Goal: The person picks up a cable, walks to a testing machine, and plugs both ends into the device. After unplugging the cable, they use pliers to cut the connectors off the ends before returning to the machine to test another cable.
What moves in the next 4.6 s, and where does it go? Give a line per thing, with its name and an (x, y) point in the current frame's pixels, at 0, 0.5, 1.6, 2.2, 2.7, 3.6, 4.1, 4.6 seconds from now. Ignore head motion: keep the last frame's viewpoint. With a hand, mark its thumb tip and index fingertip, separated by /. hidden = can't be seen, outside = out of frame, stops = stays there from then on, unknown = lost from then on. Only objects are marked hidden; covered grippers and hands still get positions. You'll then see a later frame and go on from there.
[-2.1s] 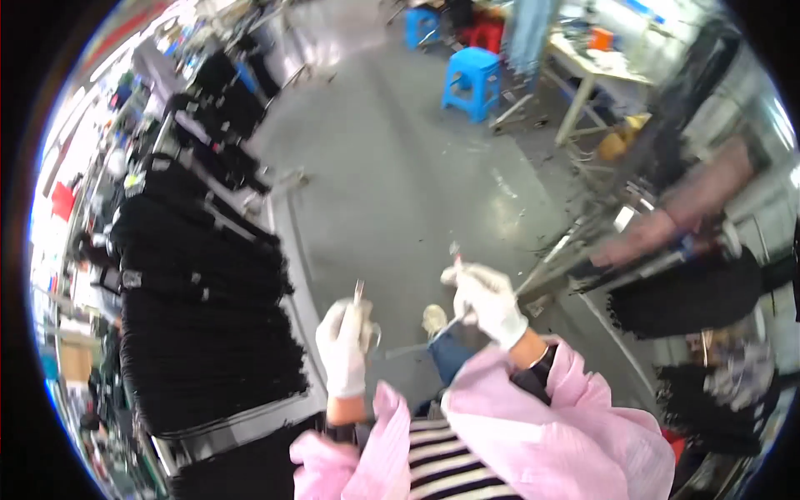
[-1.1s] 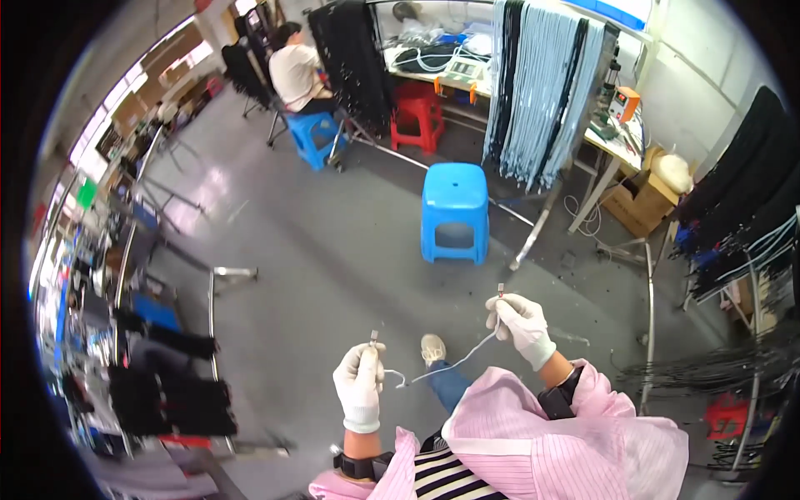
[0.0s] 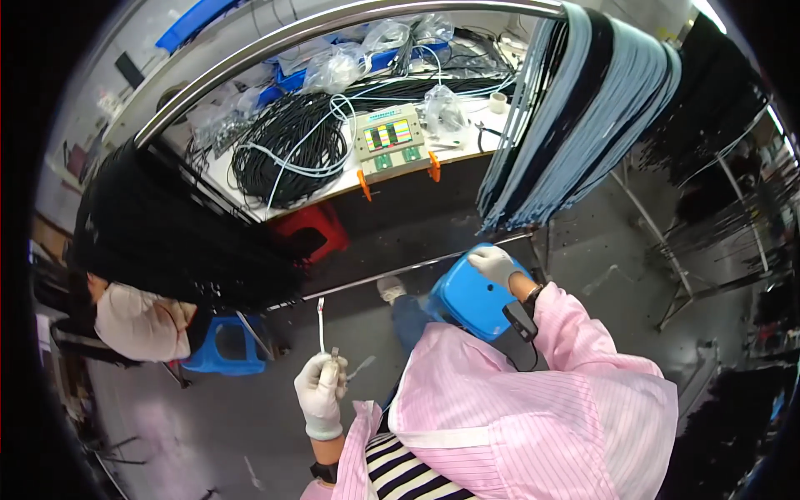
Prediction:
light blue USB cable: (321, 335) (315, 259) (244, 297) (367, 252) (451, 201) (429, 182) (437, 170) (441, 145)
blue plastic stool: (480, 294) (475, 269) (475, 269) (475, 269) (475, 269) (475, 269) (486, 293) (470, 266)
black-handled cutting pliers: (488, 132) (488, 132) (292, 302) (424, 274) (486, 223) (484, 146) (483, 124) (483, 124)
left hand: (331, 360)/(341, 361) (295, 239)/(302, 250) (254, 314)/(268, 314) (384, 273)/(391, 273) (464, 217)/(465, 224) (435, 194)/(439, 201) (438, 182)/(443, 190) (452, 172)/(455, 162)
right hand: (470, 258)/(471, 260) (484, 139)/(503, 132) (317, 309)/(279, 282) (446, 284)/(430, 253) (499, 232)/(495, 210) (476, 119)/(483, 114) (509, 279)/(521, 271) (479, 245)/(476, 243)

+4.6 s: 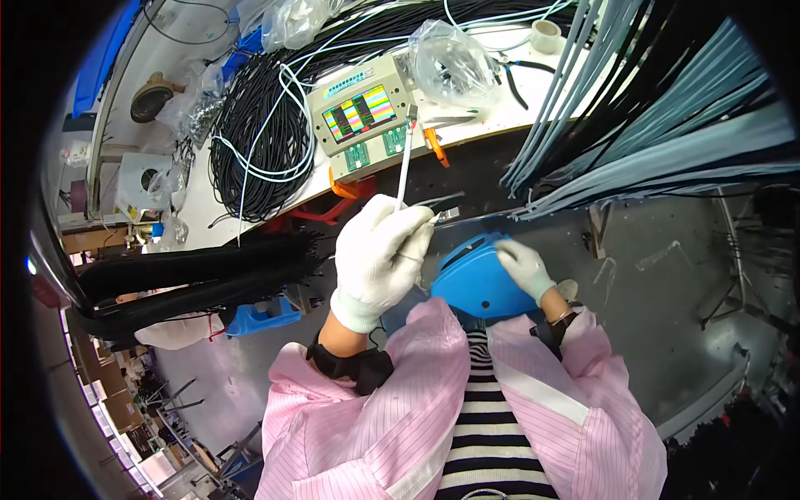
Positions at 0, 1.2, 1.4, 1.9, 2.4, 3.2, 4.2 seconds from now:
light blue USB cable: (404, 175) (365, 182) (361, 193) (408, 208) (403, 206) (384, 191) (381, 205)
blue plastic stool: (485, 280) (445, 254) stops
black-handled cutting pliers: (515, 72) (515, 72) (515, 72) (515, 72) (515, 72) (531, 65) (460, 221)
left hand: (423, 228)/(427, 215) (396, 215)/(398, 204) (400, 219)/(404, 210) (397, 232)/(422, 234) (413, 241)/(424, 229) (399, 218)/(415, 215) (426, 237)/(418, 226)
right hand: (501, 254)/(499, 244) (397, 237)/(384, 216) (401, 230)/(393, 218) (442, 212)/(423, 203) (437, 215)/(430, 204) (524, 67)/(536, 57) (476, 232)/(457, 201)

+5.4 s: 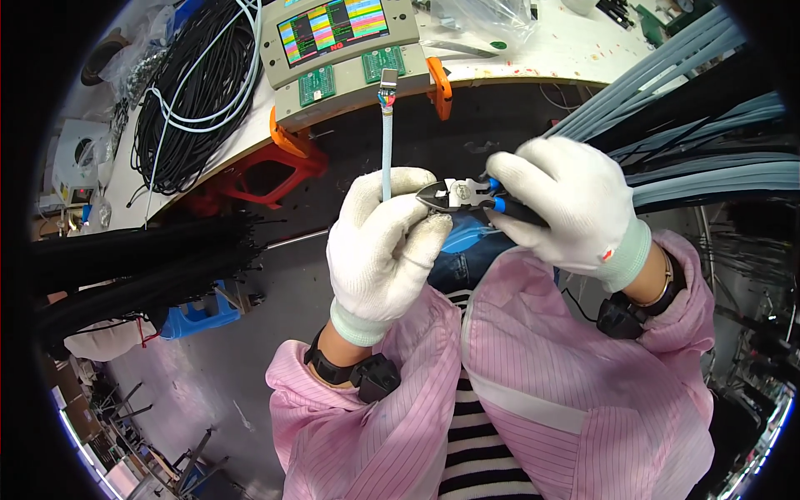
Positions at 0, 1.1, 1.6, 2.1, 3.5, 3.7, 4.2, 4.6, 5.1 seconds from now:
light blue USB cable: (386, 156) (377, 163) (373, 180) (425, 174) (344, 196) (348, 196) (341, 163) (345, 164) (396, 222)
black-handled cutting pliers: (488, 196) (481, 199) (472, 134) (440, 152) (481, 206) (479, 207) (597, 34) (552, 34) (555, 34)
left hand: (445, 219)/(434, 201) (390, 200)/(391, 185) (400, 249)/(413, 247) (408, 249)/(442, 261) (420, 224)/(415, 203) (419, 226)/(416, 207) (394, 213)/(406, 209) (384, 222)/(400, 219) (321, 172)/(343, 149)
right hand: (519, 212)/(508, 173) (510, 236)/(476, 236) (482, 177)/(446, 174) (447, 183)/(426, 168) (509, 229)/(496, 174) (511, 231)/(494, 179) (559, 79)/(555, 40) (526, 43)/(530, 21) (407, 201)/(402, 193)

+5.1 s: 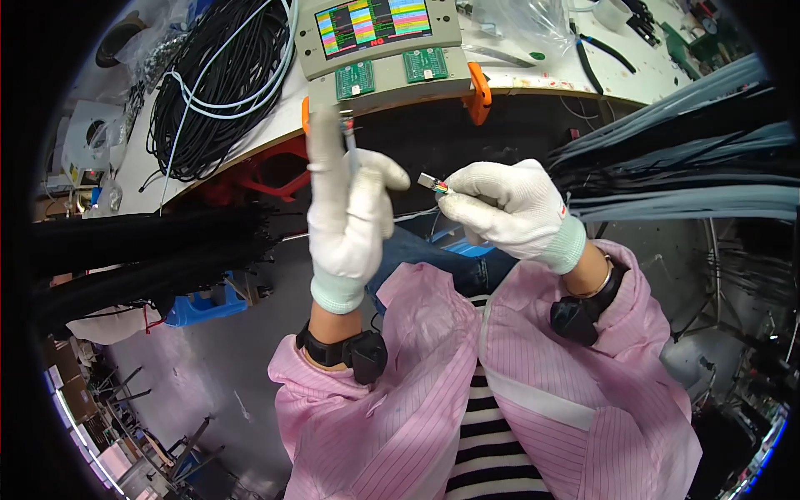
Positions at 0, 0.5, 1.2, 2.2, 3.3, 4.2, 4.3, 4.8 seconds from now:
light blue USB cable: (434, 225) (414, 209) (419, 203) (422, 191) stops
left hand: (368, 169)/(391, 147) (347, 124)/(378, 128) (357, 111)/(388, 114) (356, 99)/(390, 100) (328, 145)/(369, 136) (326, 161)/(365, 151) (325, 163)/(364, 154) (327, 167)/(365, 160)
right hand: (448, 205)/(442, 197) (439, 127)/(431, 138) (443, 112)/(430, 120) (448, 85)/(434, 92) (469, 83)/(431, 102) (439, 105)/(430, 115) (440, 99)/(429, 111) unknown

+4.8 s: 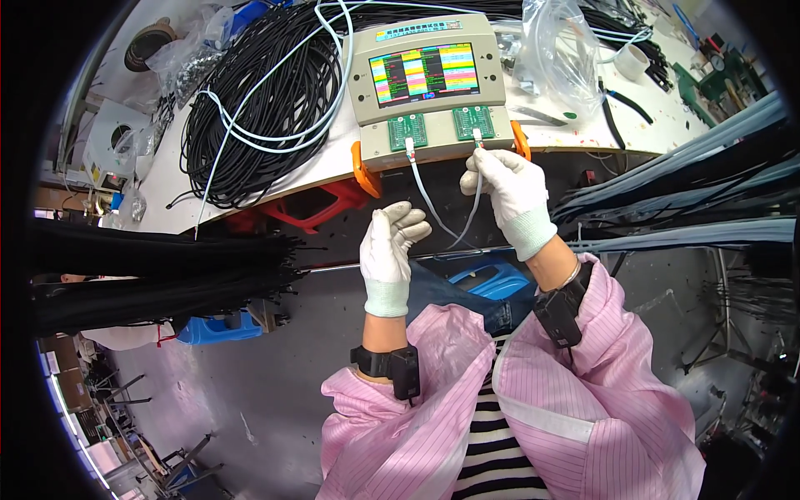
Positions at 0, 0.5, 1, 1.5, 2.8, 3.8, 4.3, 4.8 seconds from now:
light blue USB cable: (456, 238) (455, 237) (454, 237) (454, 237) (320, 212) (584, 268) (545, 315) (544, 294)

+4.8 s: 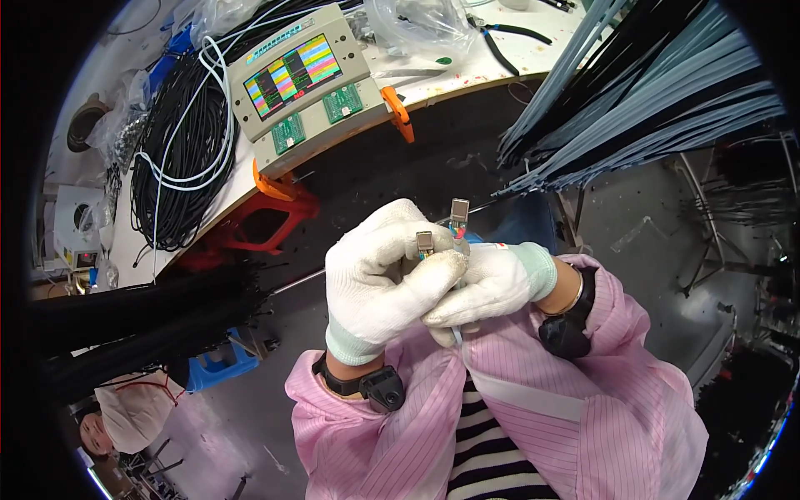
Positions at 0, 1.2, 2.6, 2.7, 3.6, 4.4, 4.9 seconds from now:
light blue USB cable: (459, 250) (458, 234) (456, 243) (454, 240) (337, 199) (367, 222) (365, 218)
left hand: (441, 264)/(445, 252) (448, 254)/(451, 226) (423, 266)/(440, 226) (421, 262)/(439, 222) (304, 180)/(334, 179) (301, 152)/(325, 153) (296, 151)/(320, 151)
right hand: (419, 321)/(450, 340) (422, 301)/(442, 329) (424, 305)/(451, 329) (424, 301)/(449, 324) (366, 223)/(362, 212) (371, 139)/(363, 154) (367, 126)/(356, 136)

